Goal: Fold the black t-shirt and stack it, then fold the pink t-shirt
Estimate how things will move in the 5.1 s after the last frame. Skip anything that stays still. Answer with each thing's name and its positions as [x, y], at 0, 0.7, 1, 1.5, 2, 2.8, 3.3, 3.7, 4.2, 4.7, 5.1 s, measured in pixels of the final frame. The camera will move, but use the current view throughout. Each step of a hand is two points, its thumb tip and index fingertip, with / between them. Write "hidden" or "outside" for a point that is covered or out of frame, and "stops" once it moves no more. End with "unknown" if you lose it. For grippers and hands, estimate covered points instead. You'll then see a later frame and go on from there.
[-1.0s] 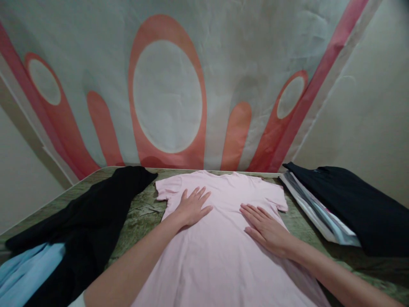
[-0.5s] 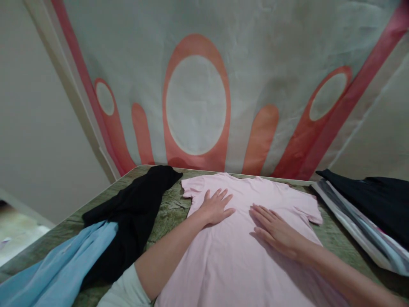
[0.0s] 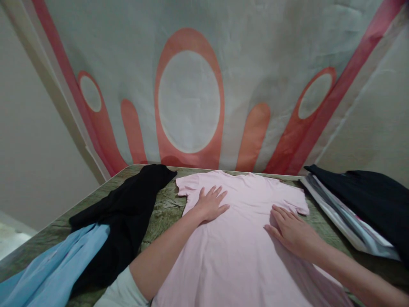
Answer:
right hand: [267, 227]/[269, 212] [252, 240]/[243, 221] [258, 239]/[245, 220] [272, 280]/[249, 254] [272, 250]/[264, 248] [276, 255]/[261, 237] unknown

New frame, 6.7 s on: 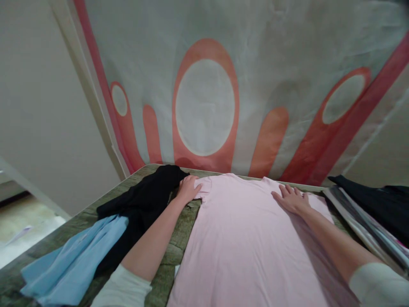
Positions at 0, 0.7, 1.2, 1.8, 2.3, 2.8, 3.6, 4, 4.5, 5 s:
left hand: [201, 185]/[199, 179] [201, 188]/[200, 187] [199, 186]/[202, 183] [221, 212]/[216, 198] [219, 210]/[215, 195] [219, 209]/[214, 194] [216, 207]/[215, 194] [246, 224]/[245, 208] [258, 231]/[255, 212] [277, 234]/[273, 214]
right hand: [273, 192]/[280, 186] [183, 293]/[176, 257] [199, 288]/[190, 248] [240, 220]/[239, 205] [283, 224]/[285, 209] [298, 265]/[291, 235] [305, 263]/[302, 236] [303, 273]/[301, 247] [289, 217]/[289, 206] [294, 198]/[299, 191]

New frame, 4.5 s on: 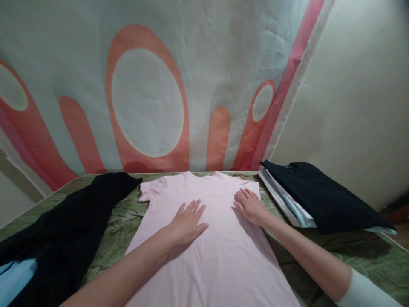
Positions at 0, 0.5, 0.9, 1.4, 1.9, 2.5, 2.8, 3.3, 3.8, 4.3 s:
left hand: [211, 224]/[209, 207] [225, 221]/[223, 205] unknown
right hand: [236, 203]/[237, 194] [241, 186]/[245, 179] [224, 186]/[225, 179] [223, 182]/[225, 174] [217, 181]/[219, 175] unknown

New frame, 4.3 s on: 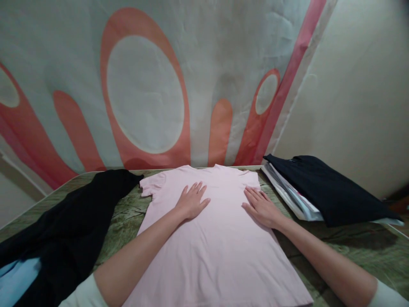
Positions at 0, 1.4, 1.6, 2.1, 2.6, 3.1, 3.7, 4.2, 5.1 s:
right hand: [243, 204]/[243, 191] [213, 202]/[216, 189] [215, 202]/[216, 190] [219, 204]/[218, 191] stops

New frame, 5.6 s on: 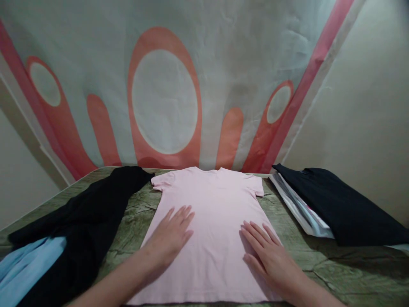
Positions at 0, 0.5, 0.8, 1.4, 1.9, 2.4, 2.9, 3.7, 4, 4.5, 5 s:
left hand: [190, 231]/[194, 215] [201, 259]/[207, 231] [198, 268]/[207, 238] unknown
right hand: [247, 257]/[239, 231] [251, 280]/[240, 246] [250, 273]/[236, 246] [219, 185]/[220, 177] [234, 182]/[236, 176] unknown

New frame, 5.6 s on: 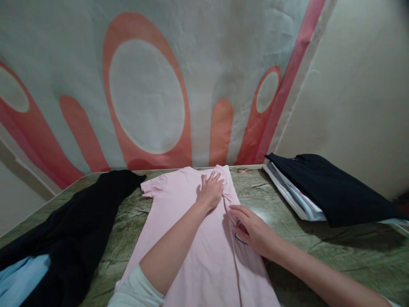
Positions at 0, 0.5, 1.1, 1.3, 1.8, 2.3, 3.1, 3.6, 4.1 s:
left hand: [223, 187]/[226, 182] [222, 188]/[223, 185] [215, 185]/[220, 183] [211, 184]/[217, 181] [212, 184]/[218, 182] [235, 199]/[236, 189] [218, 185]/[223, 181] stops
right hand: [236, 228]/[229, 217] [233, 245]/[225, 221] [235, 297]/[242, 295] [232, 305]/[242, 298] outside outside [276, 280]/[255, 268] [281, 276]/[256, 254] [288, 269]/[260, 255]

